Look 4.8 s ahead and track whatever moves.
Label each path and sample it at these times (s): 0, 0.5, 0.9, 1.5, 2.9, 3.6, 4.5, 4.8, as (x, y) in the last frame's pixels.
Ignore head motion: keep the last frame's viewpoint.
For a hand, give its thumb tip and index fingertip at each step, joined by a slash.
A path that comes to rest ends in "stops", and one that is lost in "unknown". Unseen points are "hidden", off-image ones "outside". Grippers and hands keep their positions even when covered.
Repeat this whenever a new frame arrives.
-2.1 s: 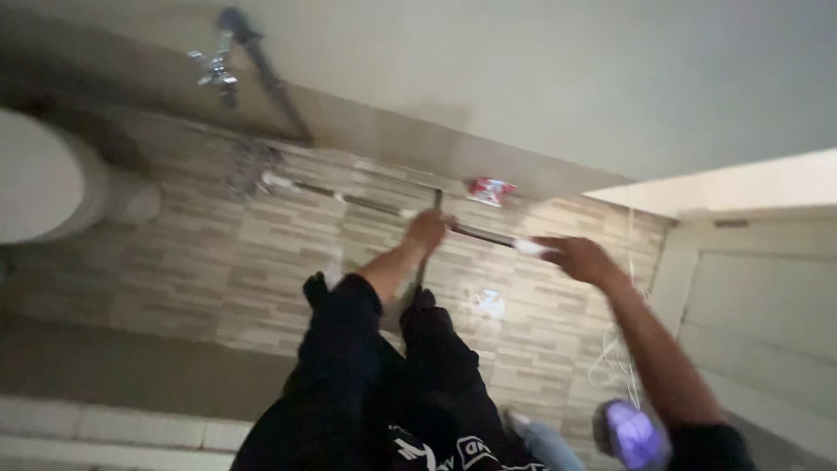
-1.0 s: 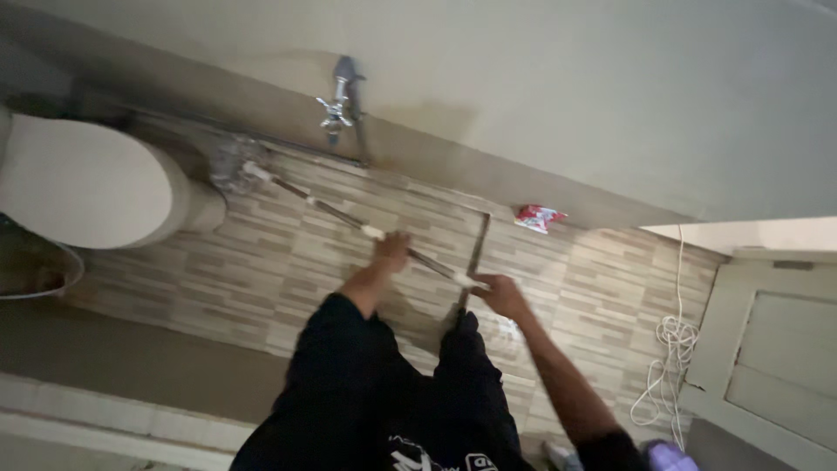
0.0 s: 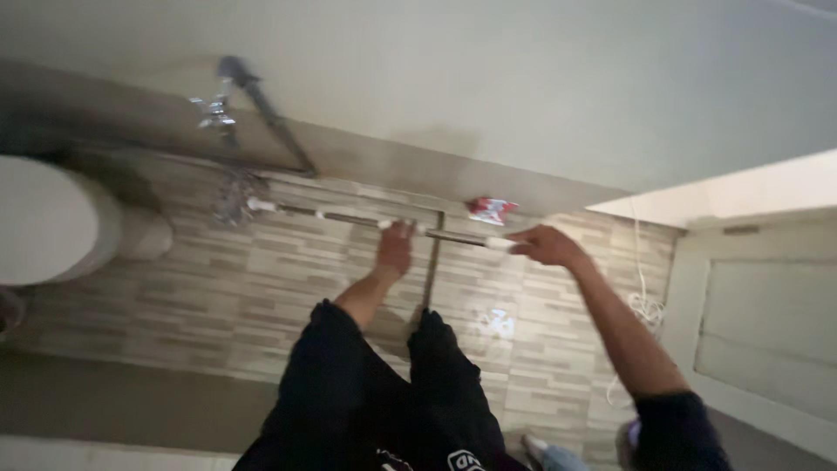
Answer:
string mop with metal and white handle: (396, 226) (566, 296) (414, 251) (190, 195) (394, 250) (189, 198) (516, 287) (422, 258)
left hand: (404, 246)/(414, 219) (600, 317)/(606, 307) (439, 274)/(449, 263) (245, 230)/(243, 204) (433, 272)/(426, 259) (259, 237)/(243, 212) (561, 314)/(559, 307) (456, 276)/(463, 271)
right hand: (510, 250)/(508, 238) (753, 362)/(738, 347) (536, 304)/(530, 290) (267, 222)/(269, 204) (508, 299)/(501, 286) (270, 223)/(271, 209) (663, 346)/(657, 329) (539, 302)/(539, 291)

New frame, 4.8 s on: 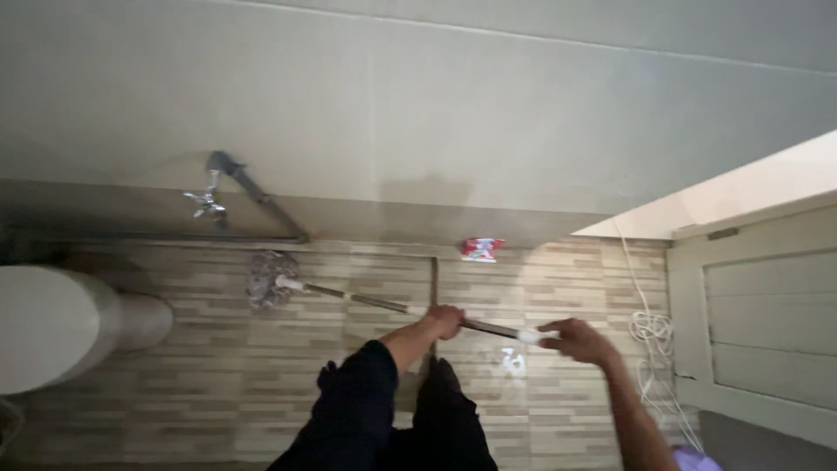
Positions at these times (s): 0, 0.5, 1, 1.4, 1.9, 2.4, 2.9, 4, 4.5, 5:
string mop with metal and white handle: (418, 311) (206, 271) (276, 279) (503, 310) (525, 331) (278, 286) (146, 275) (512, 326) (252, 280) (185, 282)
left hand: (455, 325)/(461, 318) (241, 295)/(239, 271) (290, 312)/(283, 283) (447, 306)/(450, 291) (580, 370)/(591, 347) (325, 304)/(327, 284) (215, 321)/(196, 295) (422, 298)/(421, 271) (297, 309)/(310, 287) (242, 297)/(244, 288)
right hand: (542, 343)/(540, 331) (285, 288)/(288, 277) (366, 285)/(368, 276) (637, 331)/(629, 322) (673, 383)/(670, 369) (375, 306)/(381, 294) (229, 286)/(241, 279) (626, 369)/(652, 375) (343, 303)/(348, 289) (276, 305)/(279, 293)

